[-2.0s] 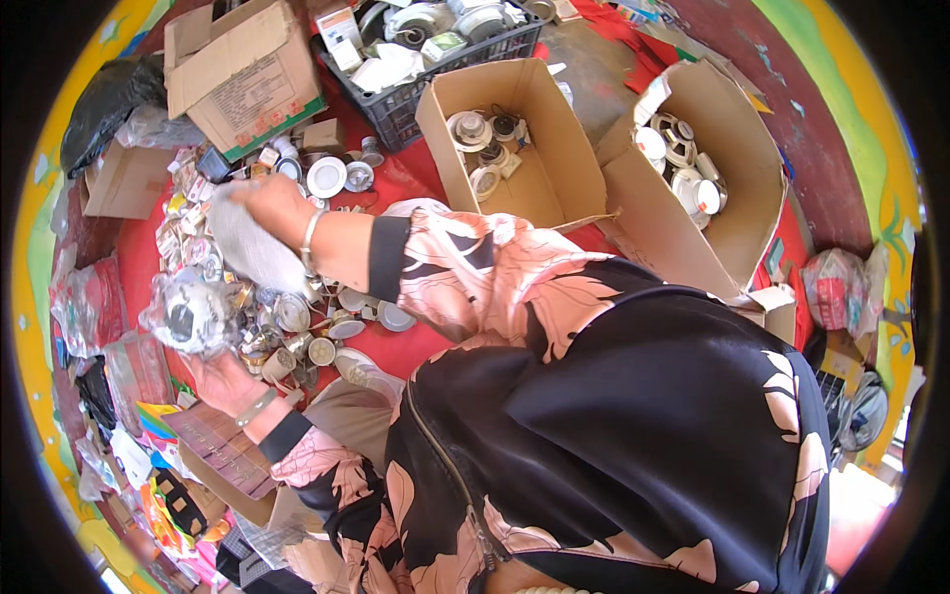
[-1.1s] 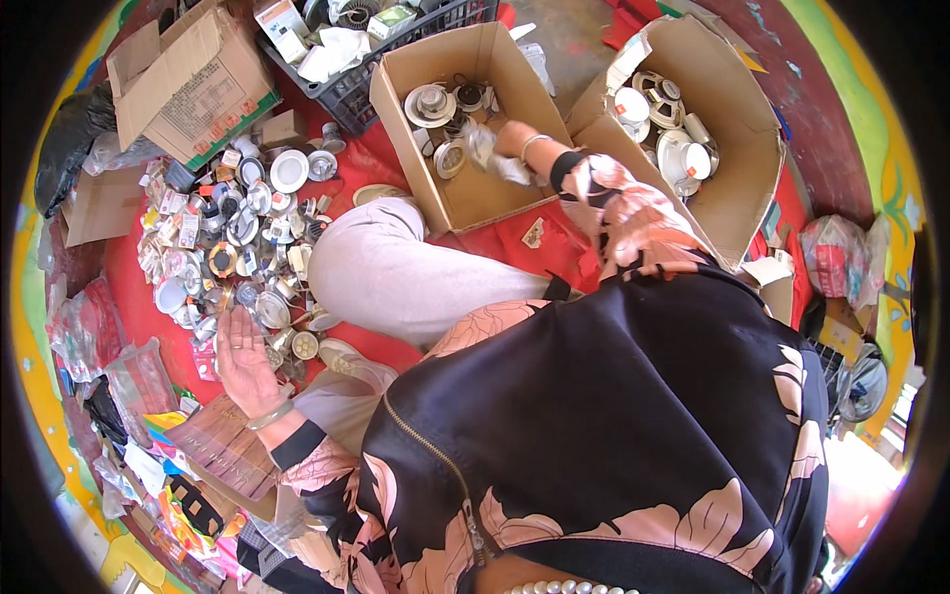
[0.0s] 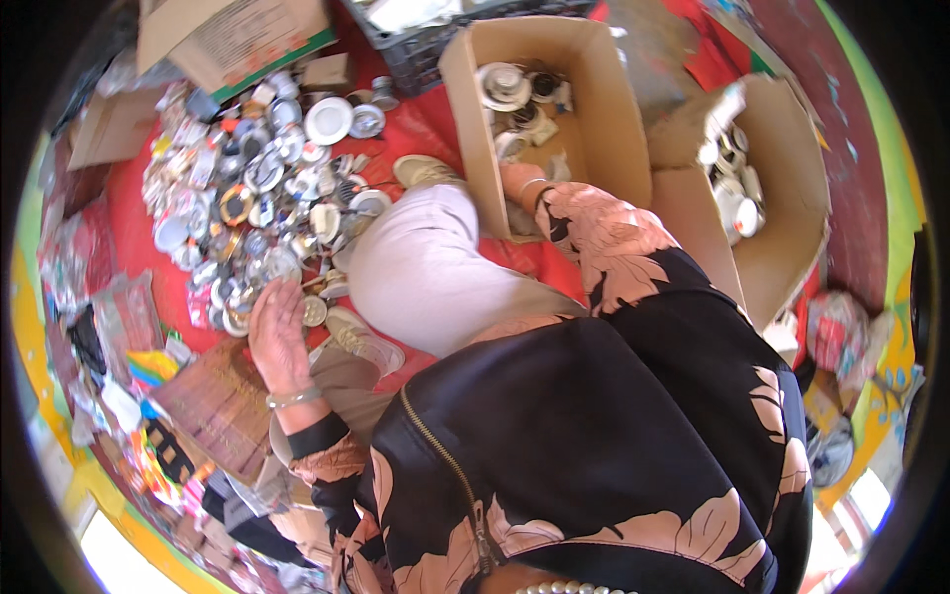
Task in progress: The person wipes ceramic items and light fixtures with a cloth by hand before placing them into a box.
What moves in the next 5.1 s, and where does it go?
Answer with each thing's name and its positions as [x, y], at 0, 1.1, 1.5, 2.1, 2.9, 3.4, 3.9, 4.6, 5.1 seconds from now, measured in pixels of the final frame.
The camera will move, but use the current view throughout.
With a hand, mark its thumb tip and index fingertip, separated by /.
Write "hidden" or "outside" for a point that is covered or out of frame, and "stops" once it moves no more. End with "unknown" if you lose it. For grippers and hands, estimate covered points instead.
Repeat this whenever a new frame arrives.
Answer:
grey wiping cloth: [520, 220] [408, 101] [301, 237] [351, 193] [217, 377] [206, 341] [216, 183] [173, 344] [269, 233]
white downlight with black back and wire: [391, 279] [391, 279] [391, 279] [406, 271] [171, 344] [141, 298] [167, 339] [164, 380] [185, 374]
left hand: [269, 300]/[275, 281] [325, 270]/[324, 266] [389, 288]/[383, 289] [412, 271]/[412, 268] [160, 342]/[167, 280] [174, 333]/[175, 286] [152, 363]/[139, 321] [173, 356]/[169, 331] [176, 334]/[171, 321]
right hand: [497, 178]/[503, 175] outside/[332, 11] [295, 250]/[265, 231] [398, 244]/[359, 208] [183, 359]/[124, 336] [153, 291]/[165, 262] [208, 137]/[213, 114] [228, 352]/[191, 379] [201, 225]/[191, 212]

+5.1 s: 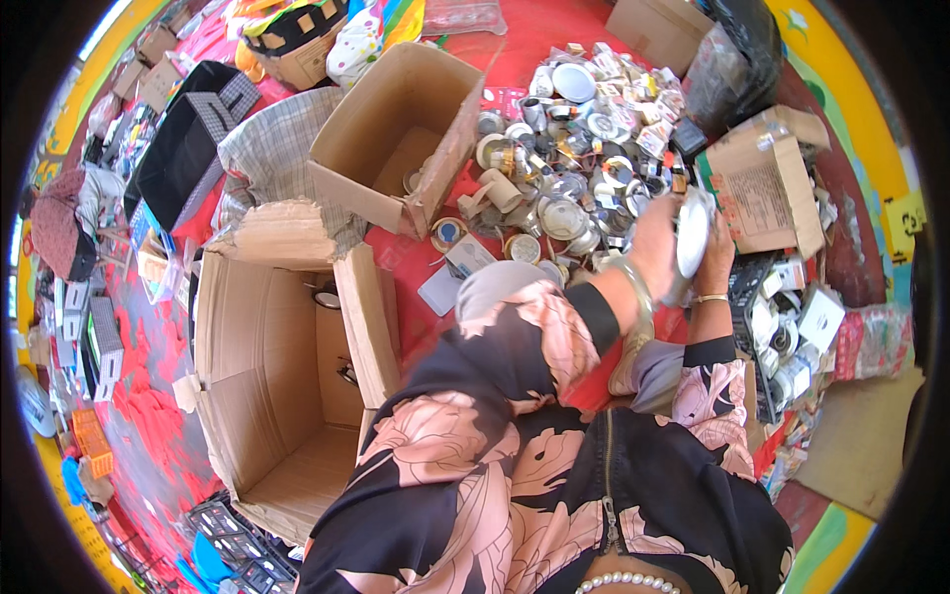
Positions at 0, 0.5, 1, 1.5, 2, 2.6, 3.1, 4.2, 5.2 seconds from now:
grey wiping cloth: [686, 275] [562, 91] [572, 122] [581, 156] [590, 193] [765, 266] [723, 223] [737, 215] [765, 253]
white downlight with black back and wire: [690, 233] hidden hidden hidden hidden [662, 185] hidden [693, 255] [680, 197]
cardboard box with purple printed flap: [393, 141] [393, 141] [451, 166] [408, 152] [407, 142] stops
left hand: [671, 196]/[688, 200] [689, 279]/[695, 283] [713, 296]/[722, 294] [706, 283]/[714, 290] [683, 238]/[695, 248] [637, 155]/[665, 150] [680, 209]/[703, 206] [700, 221]/[712, 227] [690, 192]/[712, 202]
right hand: [701, 217]/[702, 201] [489, 122]/[460, 98] [533, 214]/[526, 208] [494, 170]/[474, 160] [565, 148]/[550, 132] [807, 256]/[802, 242] [705, 246]/[721, 212] [732, 228]/[740, 217] [817, 276]/[794, 243]

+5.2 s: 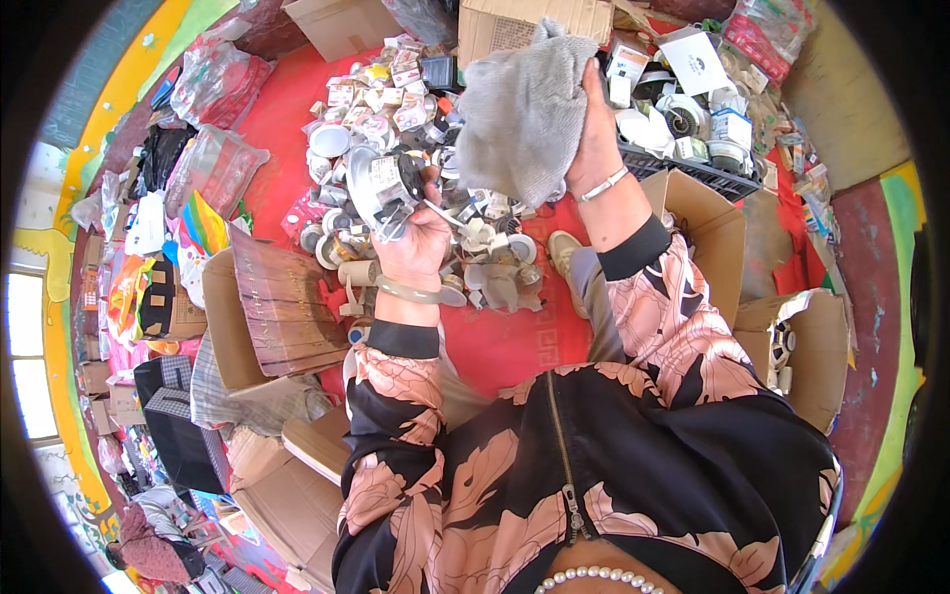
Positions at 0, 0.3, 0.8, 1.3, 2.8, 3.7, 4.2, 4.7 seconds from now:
grey wiping cloth: [520, 116] [412, 180] [426, 169] [529, 98] [466, 160] [431, 169] [552, 110] [479, 144]
white downlight with black back and wire: [386, 189] [385, 177] [399, 181] [413, 187] [466, 213] [425, 217] [405, 186] [413, 184]
left hand: [380, 181]/[407, 160] [403, 177]/[425, 154] [398, 167]/[425, 149] [358, 174]/[397, 141] [476, 236]/[469, 166] [390, 180]/[429, 148] [346, 183]/[409, 146] [349, 178]/[407, 140]
right hand: [593, 64]/[543, 66] [427, 192]/[415, 134] [441, 187]/[434, 144] [592, 65]/[547, 56] [473, 197]/[455, 135] [427, 190]/[438, 142] [613, 60]/[568, 60] [477, 133]/[469, 99]

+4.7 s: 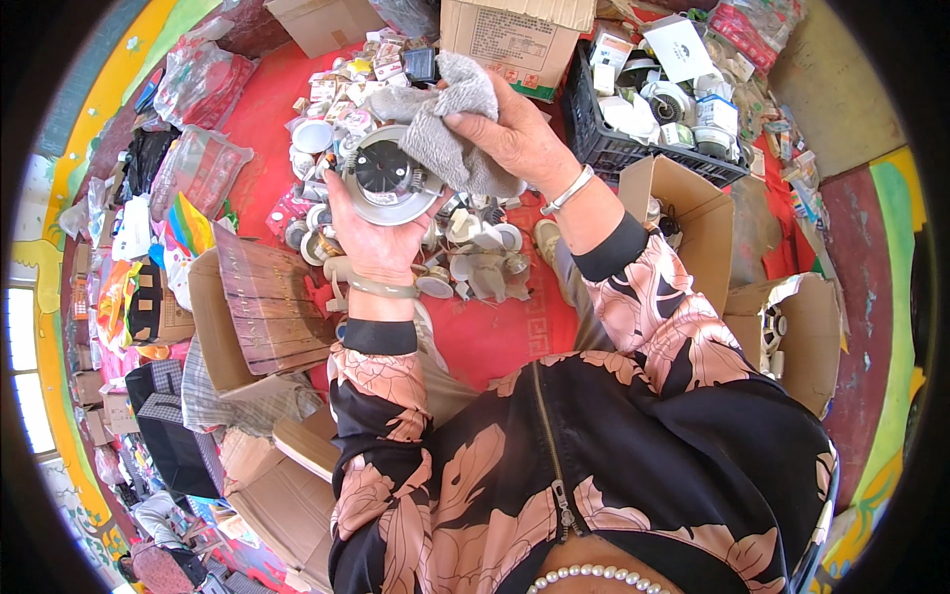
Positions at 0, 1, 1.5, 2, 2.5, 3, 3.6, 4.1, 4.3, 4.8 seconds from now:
grey wiping cloth: [453, 131] [470, 108] [388, 237] [371, 248] [370, 233] [529, 153] [464, 139] [452, 144] [451, 146] [476, 144]
white downlight with black back and wire: [389, 175] [356, 181] [347, 180] [361, 175] [350, 169] [308, 190] [326, 187] [398, 192] [412, 201] [393, 185]
left hand: [325, 172]/[382, 131] [301, 190]/[335, 143] [284, 187]/[323, 146] [297, 191]/[337, 147] [297, 200]/[320, 149] [258, 209]/[287, 151] [255, 207]/[301, 139] [315, 168]/[389, 129] [339, 165]/[402, 138] [331, 165]/[385, 136]
right hand: [450, 120]/[442, 87] [493, 82]/[474, 75] [419, 231]/[384, 198] [390, 265]/[361, 221] [389, 258]/[357, 213] [539, 75]/[523, 77] [510, 69]/[476, 76] [455, 120]/[434, 100] [444, 133]/[420, 115] [465, 111]/[464, 94]

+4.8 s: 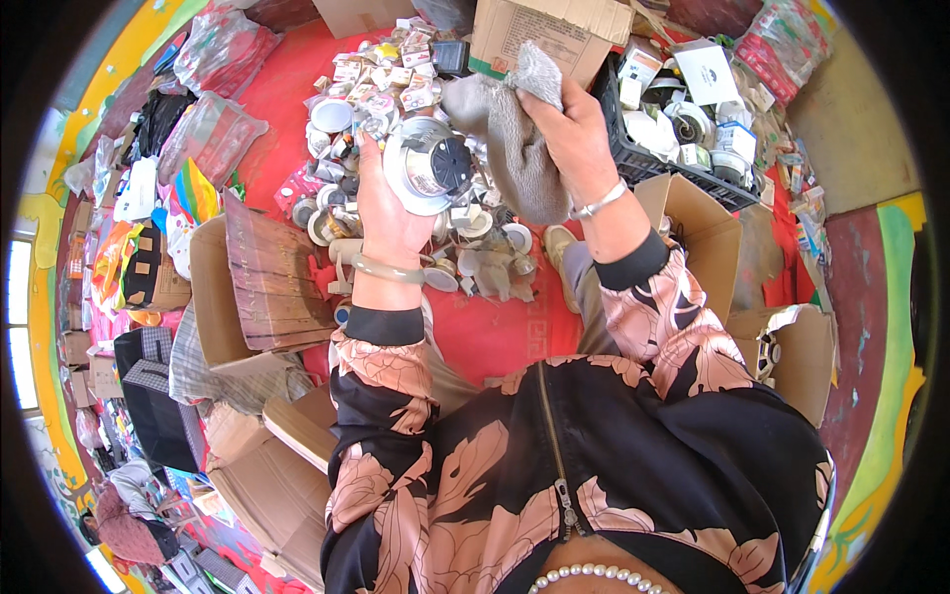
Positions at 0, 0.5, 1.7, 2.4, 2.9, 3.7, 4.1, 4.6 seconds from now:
grey wiping cloth: [520, 137] [434, 171] [451, 193] [451, 154] [591, 135] [548, 153] [534, 152] [491, 226]
white downlight with black back and wire: [429, 165] [407, 145] [377, 159] [430, 177] [368, 157] [377, 155] [383, 158] [405, 163]
left hand: [369, 135]/[427, 115] [370, 148]/[414, 118] [313, 161]/[353, 118] [389, 142]/[432, 119] [312, 158]/[361, 116] [333, 150]/[358, 121] [326, 146]/[354, 122] [347, 146]/[371, 126]
right hand: [514, 103]/[513, 86] [448, 209]/[423, 163] [476, 201]/[445, 164] [437, 177]/[442, 120] [643, 68]/[611, 64] [561, 83]/[542, 82] [555, 72]/[525, 78] [470, 164]/[453, 139]

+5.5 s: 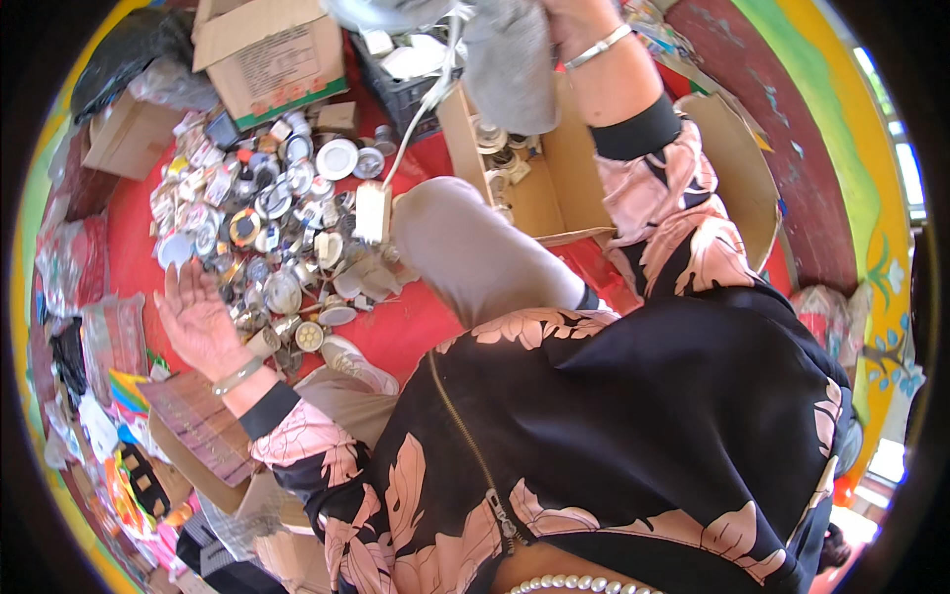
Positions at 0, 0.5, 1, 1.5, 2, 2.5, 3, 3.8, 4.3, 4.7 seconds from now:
grey wiping cloth: [509, 67] [609, 160] [557, 205] [541, 191] [538, 214] [525, 209] [368, 214] [350, 253] [380, 208] [233, 151]
white downlight with black back and wire: [389, 12] [568, 96] [556, 177] [520, 177] [520, 177] hidden hidden hidden hidden hidden
cream-rimmed round downlight: [337, 315] [337, 315] [337, 315] [337, 315] [337, 315] [337, 315] [337, 315] [334, 312] [280, 294] [172, 286]
left hand: [157, 300]/[174, 267] [180, 291]/[195, 268] [205, 273]/[221, 260] [220, 252]/[236, 243] [233, 259]/[249, 252] [224, 288]/[238, 282] [254, 325]/[251, 323] [339, 320]/[336, 313] [283, 305]/[279, 297] [159, 296]/[171, 244]
right hand: outside [584, 90]/[578, 92] [557, 170]/[558, 171] [566, 181]/[566, 183] [554, 210]/[555, 207] [529, 195]/[533, 192] [354, 102]/[329, 119] [310, 187]/[304, 204] [349, 111]/[333, 136] [270, 16]/[233, 37]

